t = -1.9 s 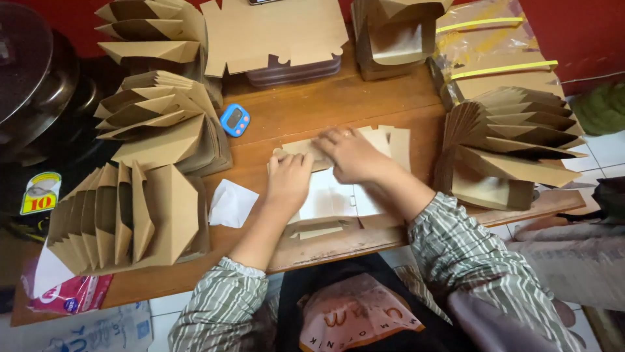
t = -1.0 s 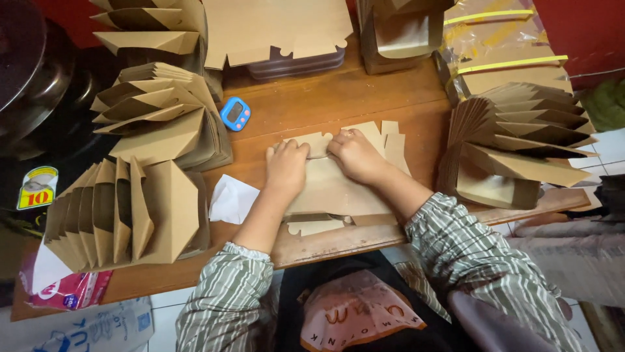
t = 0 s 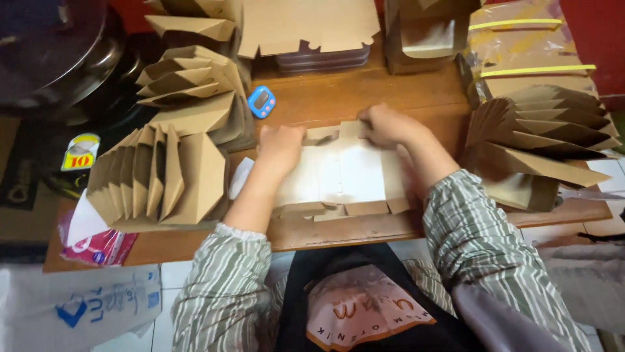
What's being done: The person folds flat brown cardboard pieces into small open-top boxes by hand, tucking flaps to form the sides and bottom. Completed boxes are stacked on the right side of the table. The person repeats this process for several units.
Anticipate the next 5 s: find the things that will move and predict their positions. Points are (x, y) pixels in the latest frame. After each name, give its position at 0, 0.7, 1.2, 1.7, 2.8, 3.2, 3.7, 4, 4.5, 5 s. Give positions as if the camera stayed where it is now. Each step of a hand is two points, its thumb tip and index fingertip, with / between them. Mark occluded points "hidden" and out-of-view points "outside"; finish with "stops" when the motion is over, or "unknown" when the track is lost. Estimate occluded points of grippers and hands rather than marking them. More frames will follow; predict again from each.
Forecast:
brown cardboard box blank: (337, 172) (346, 182) (344, 180) (343, 181) (336, 181) (329, 180) (319, 182) (315, 179) (320, 178) (334, 179)
left hand: (293, 142)/(302, 142) (345, 153)/(349, 154) (347, 141)/(350, 143) (345, 145)/(348, 141) (279, 194)/(274, 176) (288, 209)/(301, 197) (320, 228)/(313, 164) (321, 220)/(313, 163) (328, 219)/(313, 163) (330, 216)/(316, 165)
right hand: (365, 137)/(359, 128) (360, 153)/(359, 151) (385, 143)/(375, 125) (386, 149)/(381, 148) (394, 186)/(413, 151) (386, 187)/(399, 151) (319, 211)/(312, 164) (318, 214)/(310, 164) (326, 219)/(320, 162) (352, 196)/(355, 151)

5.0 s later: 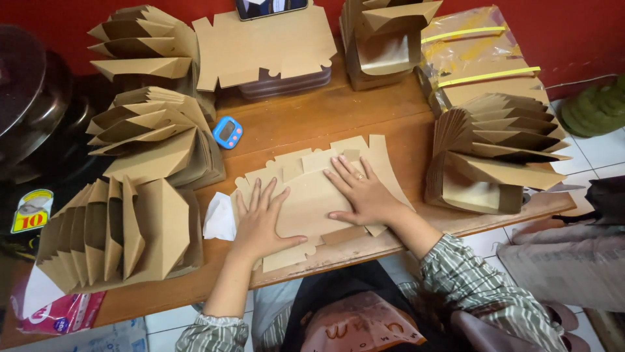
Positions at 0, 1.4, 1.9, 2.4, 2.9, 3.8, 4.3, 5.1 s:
brown cardboard box blank: (309, 203) (313, 196) (320, 189) (306, 164) (295, 176) (317, 152) (305, 162) (306, 171)
left hand: (308, 243)/(289, 191) (320, 217)/(305, 185) (324, 235)/(311, 208) (288, 205)/(288, 207) (269, 168)/(275, 160) (320, 182)/(317, 168) (321, 190)/(316, 172) (333, 200)/(320, 177)
right hand: (329, 219)/(326, 173) (345, 204)/(351, 164) (361, 179)/(358, 152) (357, 175)/(337, 158) (321, 221)/(307, 198) (332, 231)/(329, 209) (337, 197)/(352, 198) (344, 198)/(354, 199)

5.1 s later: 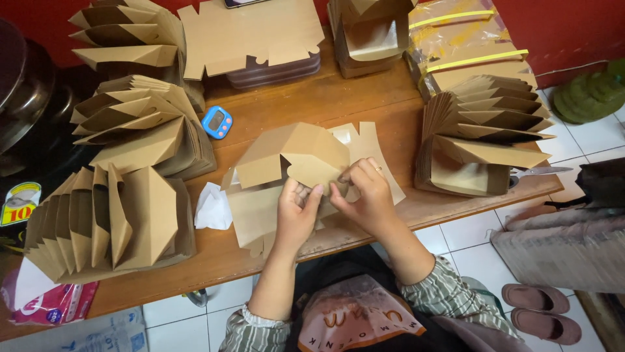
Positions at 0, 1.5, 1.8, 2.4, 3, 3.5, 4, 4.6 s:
brown cardboard box blank: (295, 158) (293, 162) (294, 163) (307, 143) (332, 159) (296, 152) stops
left hand: (322, 187)/(309, 165) (319, 186)/(317, 176) (326, 186)/(322, 173) (319, 174)/(310, 148) (313, 183)/(319, 176) (298, 177)/(301, 168) (301, 182)/(304, 178) (300, 182)/(303, 179)
right hand: (332, 183)/(342, 184) (349, 165)/(339, 163) (344, 178)/(347, 167) (350, 174)/(344, 159) (336, 178)/(347, 164) (315, 176)/(308, 172) (324, 182)/(317, 181) (321, 184)/(321, 184)

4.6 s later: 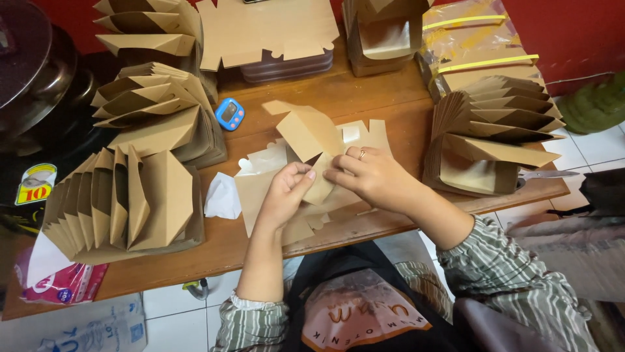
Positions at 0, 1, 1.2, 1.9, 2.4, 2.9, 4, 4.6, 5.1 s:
brown cardboard box blank: (312, 145) (311, 133) (326, 139) (323, 177) (330, 176) (323, 178) (324, 187) (325, 193) (333, 177)
left hand: (311, 175)/(314, 172) (309, 177)/(304, 153) (302, 175)/(304, 155) (328, 199)/(318, 189) (326, 197)/(320, 192) (339, 190)/(330, 180) (324, 189)/(321, 186) (324, 197)/(324, 191) (329, 192)/(326, 185)
right hand: (335, 175)/(335, 175) (373, 137)/(357, 123) (383, 139)/(375, 128) (340, 183)/(339, 181) (349, 170)/(350, 175) (361, 165)/(349, 151) (350, 188)/(338, 186) (343, 196)/(337, 193) (355, 164)/(339, 156)

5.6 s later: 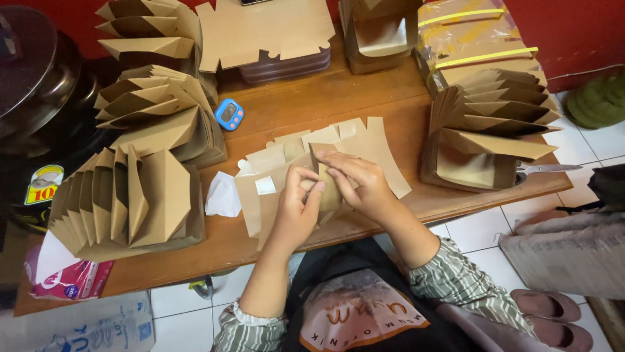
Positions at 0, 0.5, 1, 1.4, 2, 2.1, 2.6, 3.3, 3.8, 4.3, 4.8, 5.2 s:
brown cardboard box blank: (322, 178) (313, 153) (313, 145) (317, 150) (320, 154) (320, 156) (328, 158) (334, 163) (342, 157) (329, 161) (322, 164) (306, 170)
left hand: (320, 185)/(316, 181) (305, 169)/(290, 152) (317, 177)/(299, 154) (322, 188)/(307, 172) (333, 190)/(327, 177) (334, 190)/(328, 177) (338, 193)/(333, 188) (325, 216)/(324, 218) (317, 181)/(321, 156) (323, 172)/(317, 163) (321, 169)/(326, 172) (331, 178)/(335, 173)
right hand: (328, 169)/(321, 160) (333, 172)/(323, 162) (327, 187)/(335, 179) (339, 181)/(352, 182) (345, 181)/(356, 182) (346, 181)/(357, 183) (348, 183)/(355, 181) (406, 141)/(382, 135) (392, 132)/(386, 119) (358, 177)/(349, 158) (354, 171)/(356, 170) (348, 165)/(351, 167)

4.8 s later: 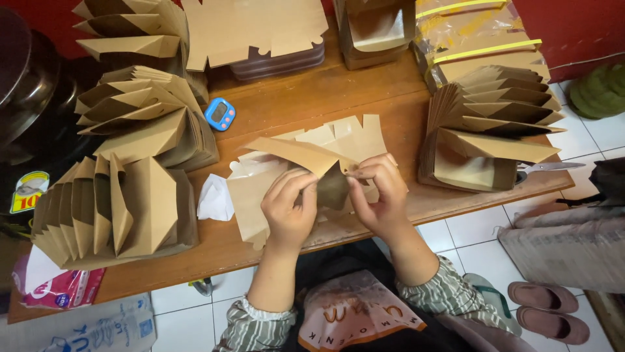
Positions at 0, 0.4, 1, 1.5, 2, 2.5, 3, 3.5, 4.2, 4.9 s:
brown cardboard box blank: (314, 171) (299, 175) (291, 180) (290, 182) (290, 184) (289, 187) (289, 175) (291, 171) (298, 153) (323, 156)
left hand: (313, 175)/(319, 179) (325, 183)/(329, 178) (327, 188)/(325, 182) (328, 191)/(325, 185) (329, 192)/(327, 189) (330, 192)/(326, 191) (322, 189)/(317, 185) (326, 189)/(321, 179) (317, 183)/(315, 179) (228, 156)/(229, 136)
right hand: (348, 178)/(350, 176) (342, 171)/(345, 173) (335, 175)/(339, 178) (335, 180)/(339, 182) (334, 182)/(339, 186) (332, 184)/(337, 186) (331, 189)/(334, 190) (328, 190)/(335, 189) (326, 196)/(326, 195) (374, 150)/(374, 144)

